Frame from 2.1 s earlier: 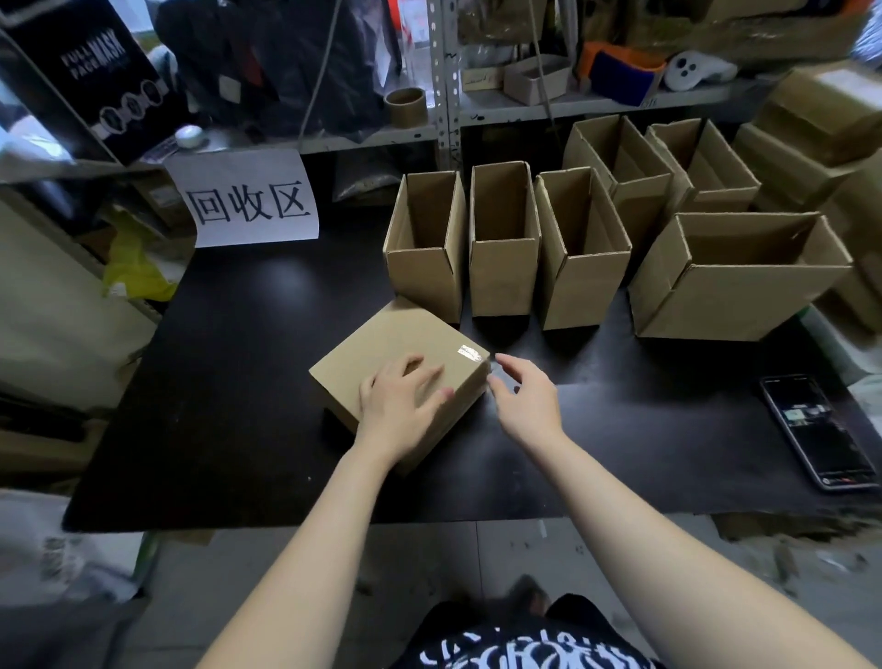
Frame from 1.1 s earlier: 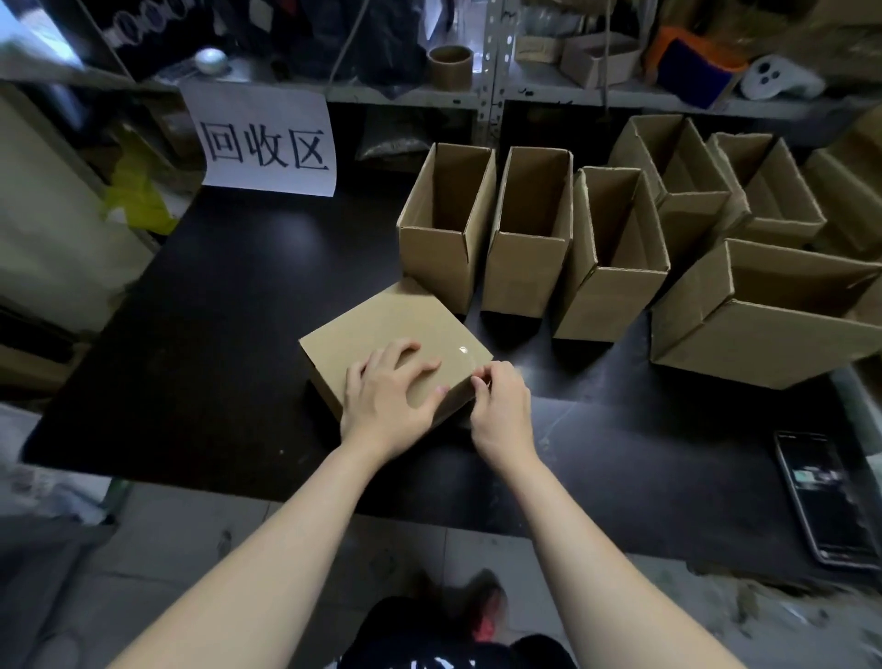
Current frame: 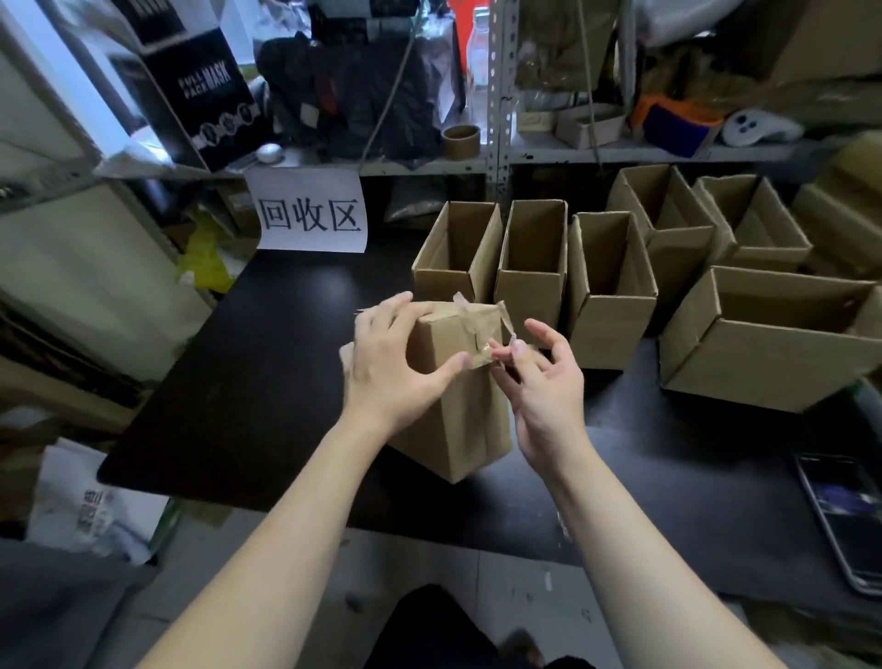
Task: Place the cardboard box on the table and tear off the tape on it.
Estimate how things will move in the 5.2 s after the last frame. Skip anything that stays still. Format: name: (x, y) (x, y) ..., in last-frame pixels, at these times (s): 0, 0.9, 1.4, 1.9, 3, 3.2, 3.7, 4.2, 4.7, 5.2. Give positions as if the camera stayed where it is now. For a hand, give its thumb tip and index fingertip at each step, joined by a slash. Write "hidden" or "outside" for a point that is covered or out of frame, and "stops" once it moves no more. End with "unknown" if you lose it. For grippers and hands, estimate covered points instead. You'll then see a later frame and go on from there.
closed brown cardboard box: (434, 383) (473, 368) (480, 364) (458, 331) (483, 378) (481, 378) (487, 371) stops
strip of clear packing tape: (485, 335) (539, 365) (561, 382) (513, 343) (492, 358) (497, 357) (514, 364) (543, 360) (572, 376) (556, 362)
left hand: (464, 355)/(435, 304) (501, 397)/(502, 330) (503, 388)/(503, 331) (443, 326)/(424, 278) (477, 359)/(479, 338) (475, 358)/(478, 338) (471, 346)/(470, 327) (473, 346)/(470, 328) stops
right hand: (519, 341)/(527, 324) (549, 353)/(545, 363) (583, 372)/(565, 370) (545, 366)/(531, 352) (504, 337)/(506, 333) (506, 336)/(522, 330) (527, 353)/(534, 349) (565, 371)/(553, 367) (590, 393)/(586, 355) (546, 374)/(557, 369)

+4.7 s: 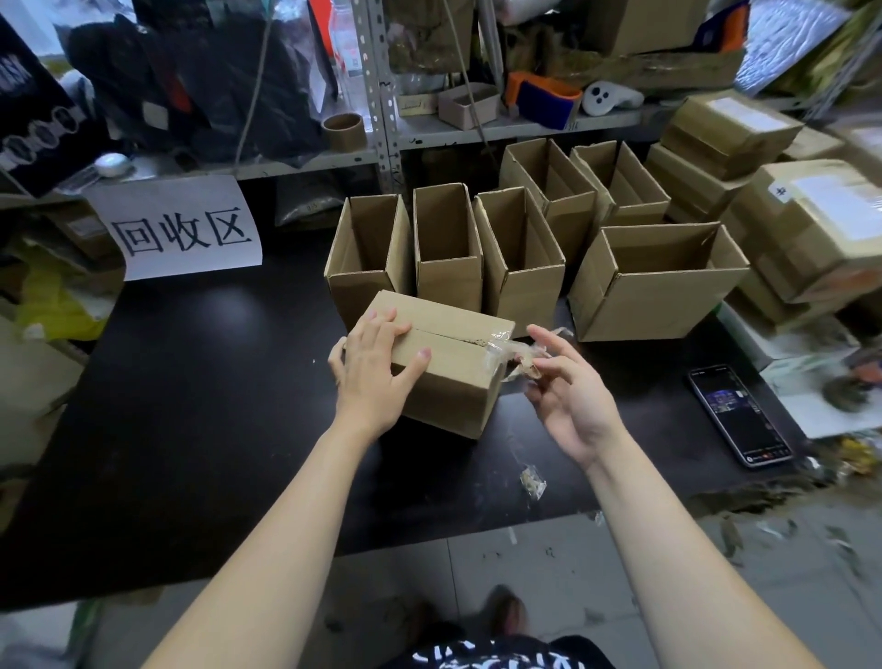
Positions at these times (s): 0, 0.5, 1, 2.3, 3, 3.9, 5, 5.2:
closed brown cardboard box: (437, 361) (436, 363) (435, 363) (409, 376) (375, 397) (409, 344) (417, 346) (418, 347)
strip of clear packing tape: (515, 355) (499, 345) (498, 347) (494, 377) (452, 464) (443, 377) (438, 359) (438, 356)
left hand: (421, 346)/(407, 328) (419, 346)/(407, 328) (419, 348)/(407, 329) (431, 401)/(393, 336) (408, 459)/(392, 402) (428, 391)/(387, 342) (417, 378)/(423, 367) (421, 377)/(425, 374)
right hand: (533, 366)/(523, 332) (491, 358)/(501, 351) (504, 364)/(510, 336) (476, 382)/(488, 374) (452, 438)/(452, 408) (421, 374)/(419, 356) (446, 378)/(445, 364) (445, 378)/(444, 367)

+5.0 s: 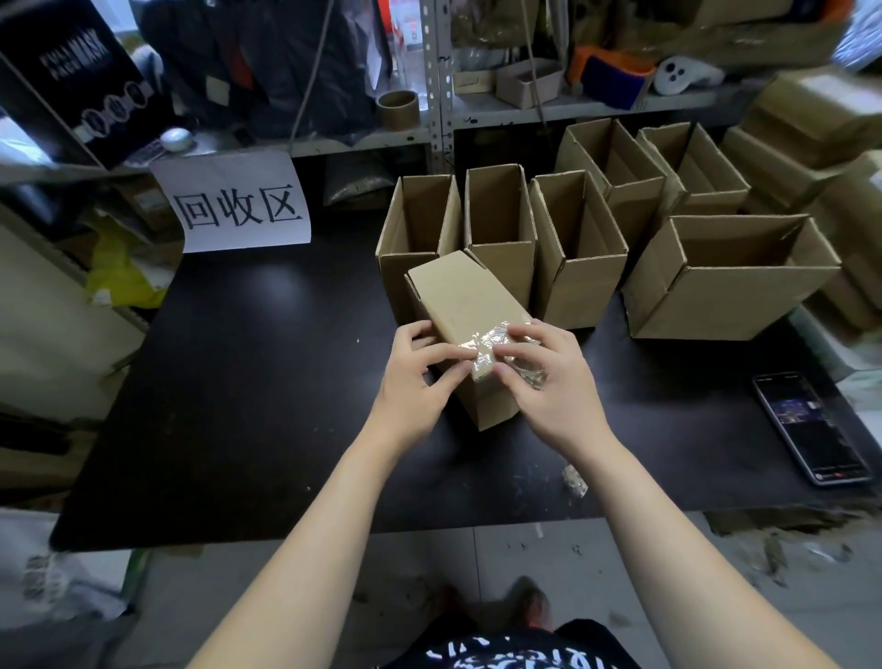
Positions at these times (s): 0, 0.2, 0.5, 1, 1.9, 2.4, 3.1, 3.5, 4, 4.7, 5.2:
closed brown cardboard box: (470, 331) (471, 332) (471, 330) (478, 333) (485, 343) (411, 368) (428, 394) stops
strip of clear packing tape: (491, 346) (492, 343) (490, 346) (477, 353) (483, 356) (484, 392) (502, 469) stops
left hand: (468, 364)/(475, 353) (472, 363)/(476, 360) (485, 367)/(475, 353) (457, 359)/(459, 355) (481, 381)/(482, 369) (477, 385)/(465, 335) (495, 449)/(493, 395) stops
right hand: (498, 365)/(497, 352) (497, 365)/(496, 354) (496, 366)/(497, 356) (482, 374)/(492, 361) (486, 370)/(486, 366) (489, 364)/(485, 370) (517, 417)/(509, 434) (513, 425)/(513, 432) (508, 420)/(512, 435) (509, 417)/(518, 404) (506, 422)/(523, 404)

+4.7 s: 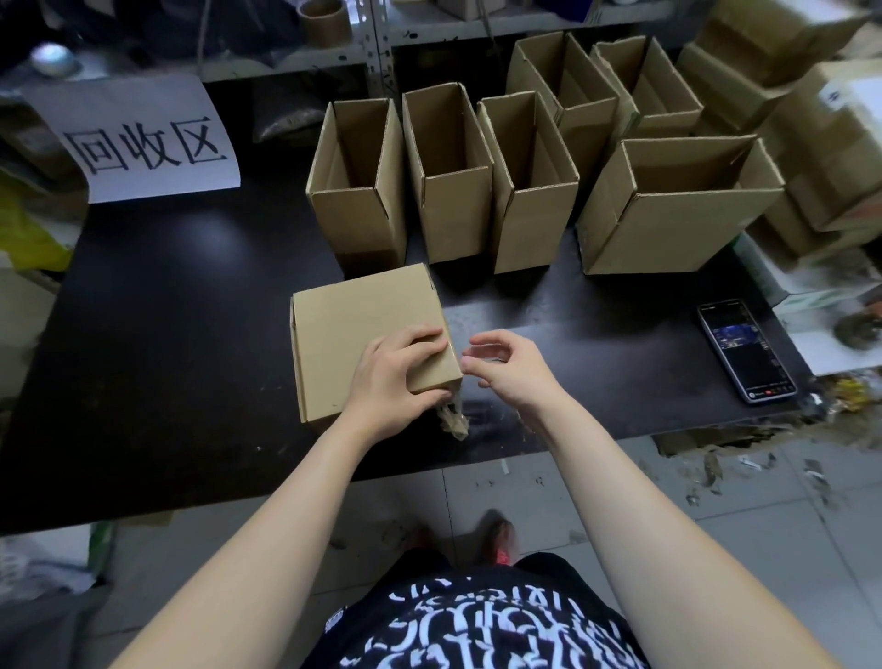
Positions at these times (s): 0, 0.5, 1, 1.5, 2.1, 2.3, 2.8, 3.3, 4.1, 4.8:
closed brown cardboard box: (373, 343) (374, 345) (371, 341) (372, 338) (371, 337) (371, 337) (371, 337) (377, 312) (400, 298) (410, 294)
strip of clear packing tape: (453, 412) (454, 413) (455, 405) (456, 400) (459, 395) (460, 395) (457, 397) (468, 347) (447, 324) (460, 328)
left hand: (447, 394)/(443, 339) (447, 394)/(443, 340) (448, 387)/(441, 333) (448, 382)/(441, 330) (448, 377)/(438, 328) (449, 376)/(439, 329) (450, 372)/(445, 346) (444, 326)/(428, 275) (418, 347)/(400, 303) (436, 328)/(414, 308)
right hand: (459, 360)/(469, 346) (458, 366)/(474, 347) (470, 356)/(490, 342) (463, 350)/(458, 342) (470, 372)/(490, 343) (476, 368)/(487, 336) (467, 365)/(462, 363) (493, 318)/(482, 319) (531, 270)/(528, 261) (548, 285)/(575, 288)

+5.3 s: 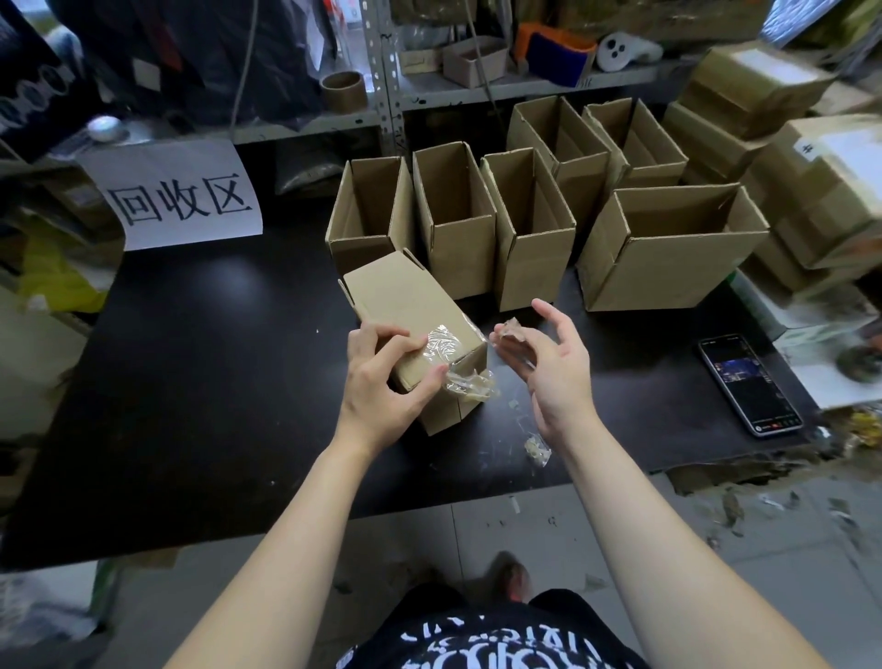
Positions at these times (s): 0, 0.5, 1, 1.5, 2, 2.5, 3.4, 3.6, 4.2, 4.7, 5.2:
closed brown cardboard box: (418, 335) (419, 334) (418, 334) (421, 332) (414, 329) (416, 329) (430, 321) (427, 322) (450, 314) (440, 318) (422, 354)
strip of clear packing tape: (462, 371) (462, 369) (461, 369) (456, 370) (448, 365) (448, 365) (475, 341) (472, 339) (509, 329) (503, 341) (512, 402)
left hand: (441, 367)/(423, 350) (442, 366)/(426, 349) (440, 367)/(424, 350) (434, 362)/(423, 342) (423, 358)/(416, 334) (420, 355)/(421, 330) (461, 356)/(445, 311) (457, 352)/(441, 309) (496, 358)/(477, 296) (470, 347)/(445, 286) (480, 386)/(469, 343)
right hand: (519, 329)/(528, 304) (491, 324)/(503, 292) (488, 334)/(483, 334) (522, 327)/(518, 319) (526, 414)/(530, 421) (532, 395)/(525, 389) (491, 350)/(485, 349) (485, 347)/(481, 343) (503, 340)/(519, 333) (481, 342)/(487, 331) (486, 415)/(499, 399)

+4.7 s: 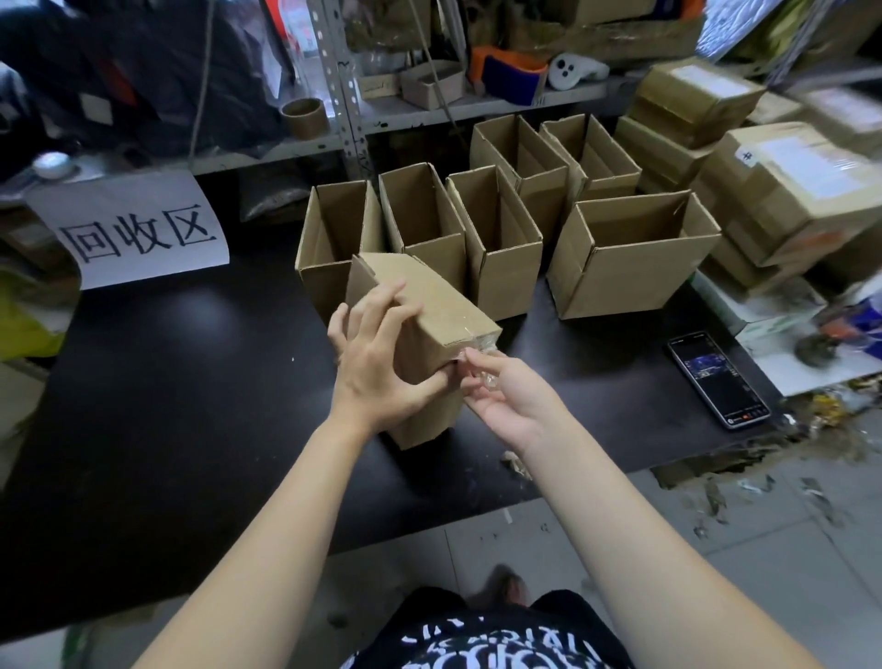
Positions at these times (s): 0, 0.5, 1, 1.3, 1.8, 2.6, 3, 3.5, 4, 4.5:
closed brown cardboard box: (418, 341) (402, 376) (405, 376) (405, 375) (404, 369) (409, 376) (408, 376) (411, 375) stops
strip of clear packing tape: (481, 359) (495, 417) (493, 408) (491, 404) (497, 391) (500, 411) stops
left hand: (450, 367)/(420, 308) (462, 404)/(448, 361) (466, 398)/(451, 362) (465, 399)/(451, 364) (462, 397)/(449, 360) stops
right hand: (459, 361)/(465, 349) (470, 432)/(482, 415) (488, 403)/(492, 405) (491, 407)/(499, 414) (500, 388)/(505, 396) (503, 379)/(495, 366) (501, 377)/(495, 375) (502, 377)/(495, 381) (500, 366)/(495, 372) (494, 361)/(486, 364)

